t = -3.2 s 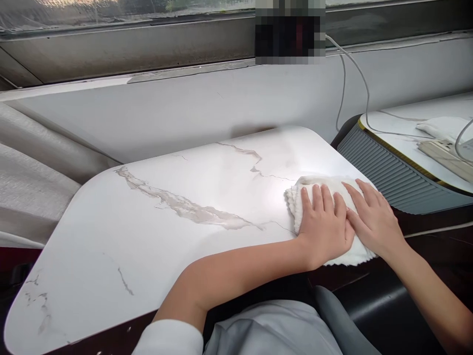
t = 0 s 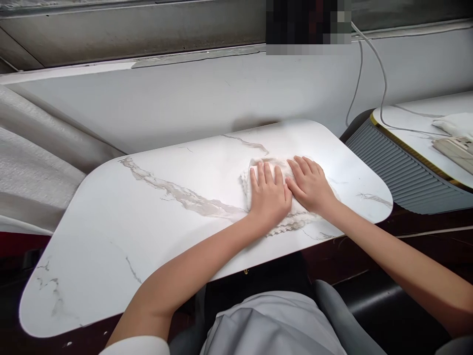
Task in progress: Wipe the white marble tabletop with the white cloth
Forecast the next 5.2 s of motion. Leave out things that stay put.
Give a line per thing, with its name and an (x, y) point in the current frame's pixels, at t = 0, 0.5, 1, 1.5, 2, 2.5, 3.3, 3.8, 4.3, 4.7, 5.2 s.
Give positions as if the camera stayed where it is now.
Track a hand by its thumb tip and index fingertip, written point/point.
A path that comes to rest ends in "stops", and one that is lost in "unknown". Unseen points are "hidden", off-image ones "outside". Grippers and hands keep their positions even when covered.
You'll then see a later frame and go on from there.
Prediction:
white cloth with scalloped edges: (282, 195) (274, 238) (244, 189) (235, 152) (227, 146) (215, 155) (221, 245) (180, 254) (183, 188) (191, 164) (187, 156)
left hand: (285, 185)/(276, 167) (273, 229)/(267, 202) (241, 181)/(240, 164) (230, 145)/(232, 134) (221, 137)/(223, 128) (210, 147)/(212, 137) (214, 234)/(216, 210) (170, 232)/(177, 213) (170, 171)/(178, 164) (181, 150)/(186, 145) (176, 142)/(181, 138)
right hand: (288, 178)/(288, 162) (274, 218)/(274, 194) (244, 174)/(245, 159) (240, 137)/(235, 133) (229, 131)/(228, 127) (216, 143)/(218, 134) (219, 246)/(215, 211) (177, 256)/(178, 221) (177, 171)/(179, 161) (187, 151)/(193, 144) (181, 143)/(187, 140)

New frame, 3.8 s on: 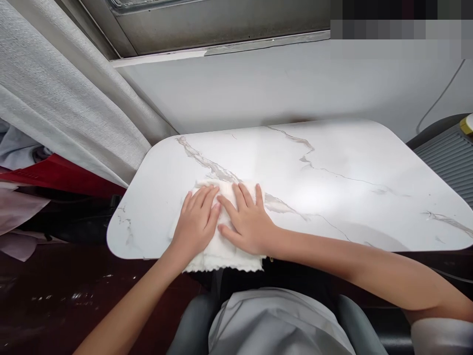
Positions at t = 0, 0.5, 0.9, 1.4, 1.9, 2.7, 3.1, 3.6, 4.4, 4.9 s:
white cloth with scalloped edges: (220, 226) (224, 171) (233, 150) (230, 143) (210, 149) (185, 229) (175, 237) (186, 183) (197, 146) (184, 147)
left hand: (215, 204)/(220, 190) (218, 153)/(223, 148) (228, 135)/(232, 132) (224, 128)/(228, 125) (204, 137)/(209, 133) (173, 209)/(183, 195) (152, 221)/(167, 201) (169, 161)/(180, 160) (184, 126)/(192, 131) (173, 132)/(179, 132)
right hand: (218, 226)/(220, 198) (224, 154)/(225, 145) (233, 137)/(238, 132) (229, 129)/(233, 127) (209, 142)/(213, 133) (172, 237)/(179, 199) (150, 252)/(154, 215) (170, 186)/(171, 165) (186, 138)/(190, 131) (174, 140)/(178, 131)

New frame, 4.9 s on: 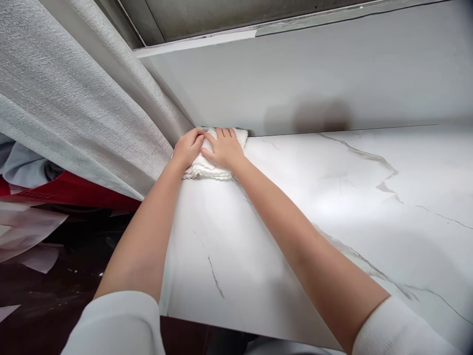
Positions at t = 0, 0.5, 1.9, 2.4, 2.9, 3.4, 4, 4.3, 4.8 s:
white cloth with scalloped edges: (212, 154) (202, 159) (175, 265) (168, 271) (180, 245) (208, 182) (224, 154) (233, 155) (229, 202)
left hand: (201, 136)/(207, 136) (187, 143)/(194, 140) (152, 246)/(164, 224) (142, 252)/(156, 230) (162, 226)/(171, 210) (192, 165)/(198, 159) (211, 137)/(217, 134) (224, 137)/(229, 133) (215, 186)/(221, 172)
right hand: (202, 146)/(206, 135) (187, 157)/(194, 143) (146, 285)/(159, 237) (140, 294)/(151, 245) (168, 250)/(169, 219) (200, 176)/(196, 165) (217, 145)/(215, 137) (228, 147)/(228, 136) (221, 200)/(219, 178)

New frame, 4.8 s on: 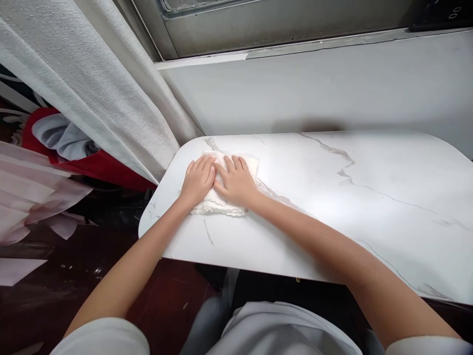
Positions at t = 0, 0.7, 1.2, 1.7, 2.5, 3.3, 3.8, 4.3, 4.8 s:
white cloth with scalloped edges: (222, 183) (225, 243) (244, 216) (242, 161) (263, 145) (274, 184) (295, 241) (339, 257) (305, 174)
left hand: (212, 169)/(217, 160) (213, 225)/(218, 202) (236, 197)/(241, 183) (236, 146)/(239, 142) (255, 129)/(257, 129) (267, 169)/(265, 158) (294, 227)/(296, 193) (332, 246)/(341, 211) (300, 164)/(304, 150)
right hand: (215, 180)/(215, 164) (217, 242)/(214, 213) (240, 212)/(236, 190) (239, 156)/(237, 146) (261, 137)/(257, 131) (274, 178)/(267, 164) (297, 237)/(282, 207) (344, 245)/(332, 207) (311, 159)/(306, 146)

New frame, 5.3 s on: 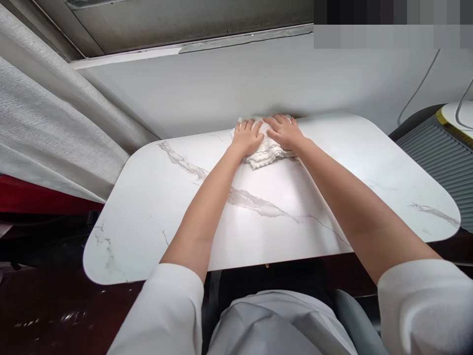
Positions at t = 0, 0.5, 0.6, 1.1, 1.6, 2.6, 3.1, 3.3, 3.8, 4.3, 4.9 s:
white cloth with scalloped edges: (265, 143) (286, 143) (288, 144) (296, 182) (334, 232) (313, 154) (308, 138) (311, 135) (333, 135) (350, 150) (387, 217)
left hand: (259, 134)/(260, 124) (283, 135)/(281, 122) (286, 138)/(284, 125) (296, 173)/(290, 153) (339, 227)/(326, 196) (314, 144)/(313, 132) (309, 126)/(307, 118) (310, 122)/(308, 116) (330, 126)/(326, 117) (350, 142)/(345, 129) (397, 212)/(383, 183)
right hand: (268, 130)/(263, 120) (291, 130)/(285, 119) (294, 133)/(290, 121) (303, 166)/(296, 150) (340, 216)/(329, 189) (320, 140)/(315, 128) (312, 124)/(307, 113) (314, 121)/(310, 111) (337, 118)/(338, 109) (358, 134)/(357, 123) (399, 197)/(392, 174)

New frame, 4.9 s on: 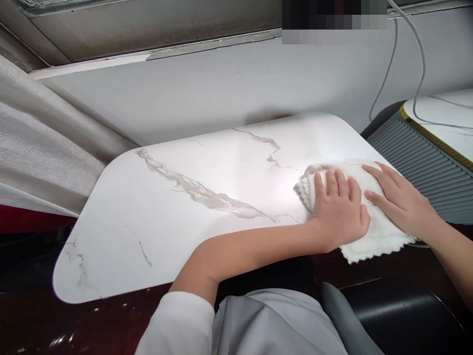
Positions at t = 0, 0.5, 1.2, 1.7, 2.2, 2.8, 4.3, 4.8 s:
white cloth with scalloped edges: (356, 209) (387, 213) (338, 145) (324, 130) (329, 134) (369, 184) (297, 147) (283, 133)
left hand: (363, 204)/(351, 178) (397, 207)/(383, 181) (343, 137)/(337, 127) (331, 116)/(324, 111) (333, 127)/(328, 116) (383, 178)/(372, 156) (299, 135)/(298, 125) (294, 119)/(291, 115)

